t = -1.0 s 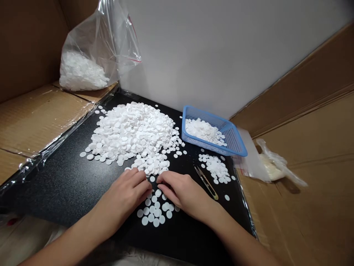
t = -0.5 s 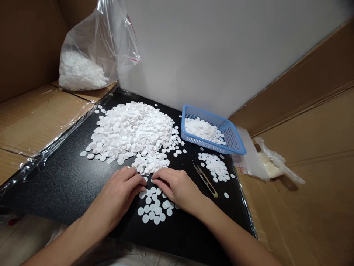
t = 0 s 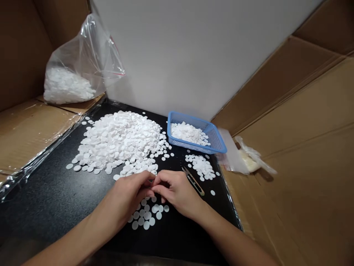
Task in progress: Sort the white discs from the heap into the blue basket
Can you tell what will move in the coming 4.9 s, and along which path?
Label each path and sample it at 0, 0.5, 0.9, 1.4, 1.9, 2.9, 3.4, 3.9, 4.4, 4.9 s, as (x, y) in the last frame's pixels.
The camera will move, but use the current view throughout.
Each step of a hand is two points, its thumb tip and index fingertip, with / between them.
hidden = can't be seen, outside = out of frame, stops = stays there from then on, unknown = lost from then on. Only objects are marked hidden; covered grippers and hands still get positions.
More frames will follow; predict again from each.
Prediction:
metal thread snips: (193, 181) (193, 176) (194, 172) (185, 166) (174, 177) (173, 178) (189, 170) (201, 164) (193, 169) (182, 174)
small white disc: (150, 183) (159, 178) (168, 173) (166, 172) (168, 174) (167, 175) (171, 187) (169, 211) (169, 208) (169, 208)
small white disc: hidden hidden hidden hidden hidden hidden hidden (137, 188) (137, 186) (152, 184)
left hand: (151, 189)/(154, 190) (172, 180)/(174, 181) (174, 173)/(168, 171) (173, 171)/(170, 172) (174, 173)/(170, 175) (174, 176)/(172, 178) (173, 190)/(175, 192) (162, 209)/(166, 216) (135, 197)/(136, 203) (159, 183)/(156, 180)
right hand: (152, 188)/(154, 195) (177, 176)/(182, 179) (196, 175)/(193, 170) (190, 169)/(182, 153) (180, 182)/(169, 165) (180, 183)/(168, 167) (192, 168)/(184, 155) (199, 166)/(193, 154) (186, 168)/(184, 173) (181, 171)/(174, 158)

